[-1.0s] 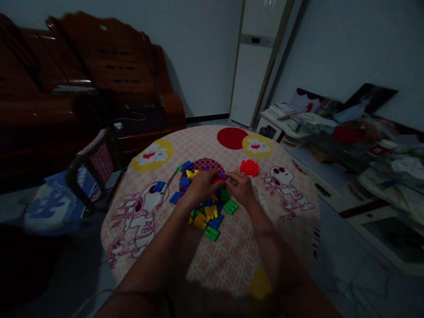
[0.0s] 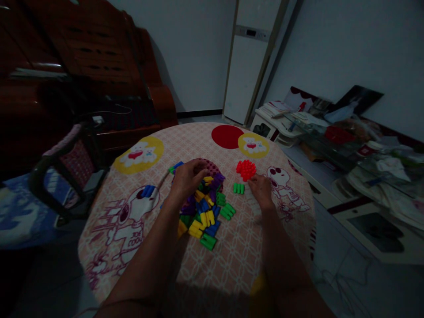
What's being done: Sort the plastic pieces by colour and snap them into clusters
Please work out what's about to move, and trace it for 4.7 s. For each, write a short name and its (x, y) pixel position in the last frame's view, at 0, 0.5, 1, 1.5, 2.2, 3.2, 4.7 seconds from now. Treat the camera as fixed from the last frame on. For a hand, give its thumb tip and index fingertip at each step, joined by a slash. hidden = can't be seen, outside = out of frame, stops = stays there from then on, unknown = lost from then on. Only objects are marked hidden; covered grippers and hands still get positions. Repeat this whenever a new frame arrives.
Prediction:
green plastic piece: (239, 188) (239, 188) (220, 188) (217, 187) hidden (222, 191) (222, 191)
purple plastic piece: hidden hidden hidden hidden (218, 185) (273, 169) (273, 169)
left hand: (207, 171)/(207, 165) (187, 170)/(186, 162) (181, 180)/(187, 175) (183, 179)/(184, 174) (198, 182)/(205, 175) (185, 174)/(187, 170) (210, 173)/(215, 167)
right hand: (249, 180)/(248, 183) (247, 180)/(249, 183) (222, 187)/(220, 193) (213, 197)/(209, 196) (219, 190)/(212, 184) (275, 168)/(277, 163) (215, 181)/(212, 174)

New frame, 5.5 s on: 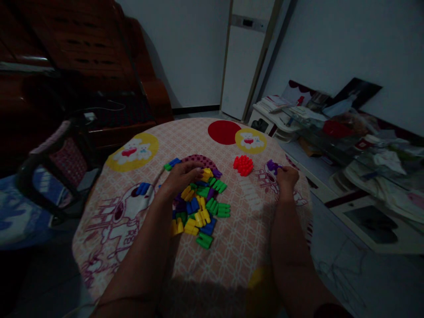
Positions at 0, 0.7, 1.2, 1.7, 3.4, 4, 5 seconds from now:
purple plastic piece: hidden hidden hidden (171, 183) (269, 165) (271, 170) hidden
purple plastic piece: hidden hidden hidden hidden hidden (200, 174) (271, 174)
left hand: (205, 170)/(205, 168) (184, 164)/(184, 160) (167, 190)/(166, 186) (172, 192)/(178, 182) (174, 165)/(175, 163) (198, 173)/(200, 169) (201, 167)/(201, 164)
right hand: (280, 170)/(278, 169) (278, 168)/(273, 170) (282, 163)/(279, 162) (251, 159)/(248, 157) (269, 166)/(269, 164) (225, 168)/(222, 167) (273, 171)/(272, 173)

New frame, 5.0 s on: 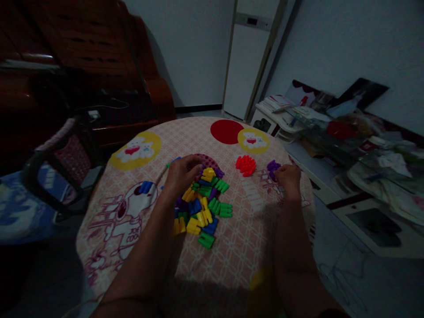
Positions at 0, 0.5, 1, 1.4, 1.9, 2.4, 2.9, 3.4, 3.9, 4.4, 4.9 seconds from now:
purple plastic piece: hidden hidden hidden (182, 184) (215, 176) (235, 170) (277, 176) (274, 174) (273, 175) (273, 175) hidden
purple plastic piece: hidden hidden hidden hidden hidden hidden hidden (184, 207) (184, 208) (183, 209) (268, 162)
left hand: (203, 167)/(204, 163) (190, 182)/(189, 176) (178, 183)/(182, 178) (182, 186)/(184, 182) (214, 181)/(213, 174) (211, 176)/(212, 169) (206, 173)/(205, 169) (181, 169)/(180, 166) (186, 180)/(186, 174) (187, 178)/(187, 173) (188, 178)/(188, 173)
right hand: (276, 172)/(275, 173) (269, 165)/(270, 167) (212, 181)/(212, 183) (216, 178)/(214, 180) (216, 177)/(214, 176) (235, 169)/(235, 170) (279, 172)/(281, 174) (279, 168)/(277, 169) (182, 212)/(182, 213) (183, 210)/(183, 209) (270, 159)/(267, 158)

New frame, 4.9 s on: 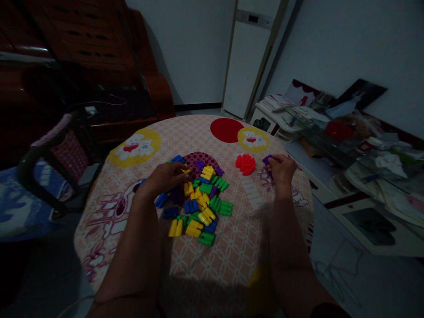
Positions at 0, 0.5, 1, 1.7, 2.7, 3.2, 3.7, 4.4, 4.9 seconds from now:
purple plastic piece: (219, 172) (219, 172) (219, 172) (221, 173) (273, 172) (272, 175) hidden hidden hidden
purple plastic piece: (200, 165) (200, 165) (200, 165) (200, 165) (200, 165) (200, 165) (204, 157) (220, 162) (233, 163)
left hand: (188, 176)/(188, 171) (188, 176)/(189, 171) (192, 171)/(196, 170) (217, 179)/(217, 169) (197, 167)/(200, 163) (203, 168)/(204, 173) (205, 167)/(212, 162) (219, 166)/(218, 160) (220, 165)/(219, 162)
right hand: (270, 158)/(267, 157) (268, 165)/(269, 166) (253, 159)/(252, 160) (223, 173)/(221, 170) (276, 167)/(275, 169) (238, 166)/(238, 170) (226, 172)/(226, 175) (220, 170)/(217, 160) (241, 163)/(236, 161)

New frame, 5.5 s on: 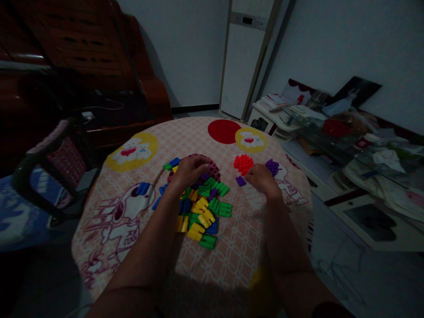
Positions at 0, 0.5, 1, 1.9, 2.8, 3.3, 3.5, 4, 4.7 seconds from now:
purple plastic piece: (240, 181) (236, 183) (267, 169) (265, 170) (265, 170) (265, 170) (265, 170) (265, 170) hidden
purple plastic piece: hidden hidden hidden (206, 178) (282, 164) (276, 173) (275, 173) (274, 174) hidden
purple plastic piece: hidden hidden hidden hidden (204, 174) (204, 173) (208, 173) (218, 175) (261, 157)
left hand: (209, 166)/(211, 164) (207, 165)/(208, 163) (204, 163)/(203, 162) (194, 186)/(199, 185) (201, 175)/(201, 174) (201, 176)/(201, 175) (205, 176)/(204, 174) (219, 180)/(217, 176) (213, 170)/(213, 168)
right hand: (246, 177)/(248, 183) (237, 182)/(233, 181) (266, 163)/(267, 165) (212, 174)/(211, 174) (283, 163)/(285, 162) (277, 174)/(277, 174) (280, 173)/(280, 172) (222, 175)/(220, 178) (263, 155)/(261, 156)

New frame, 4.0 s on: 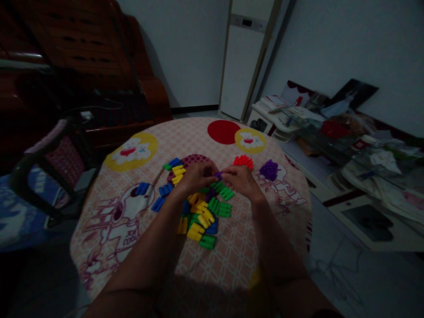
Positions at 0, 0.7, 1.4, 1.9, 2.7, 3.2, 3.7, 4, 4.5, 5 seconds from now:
purple plastic piece: (218, 175) (260, 157) (263, 165) (267, 165) stops
purple plastic piece: (211, 193) (211, 193) (211, 193) (211, 193) (216, 189) (282, 172) (279, 171) (278, 171) (274, 173) (274, 173)
left hand: (218, 180)/(217, 176) (213, 170)/(213, 168) (204, 167)/(204, 166) (182, 160)/(180, 157) (188, 162)/(187, 161) (190, 163)/(189, 162) (189, 163)/(188, 162) (186, 162)/(185, 161) (162, 154)/(161, 152) (158, 170)/(158, 170)
right hand: (222, 175)/(220, 179) (263, 156)/(261, 157) (265, 162)/(262, 164) (230, 175)/(229, 178) (218, 191)/(221, 191) (285, 169)/(285, 172) (285, 169)/(281, 173) (286, 169)/(282, 172) (213, 208)/(210, 201) (197, 215)/(190, 207)

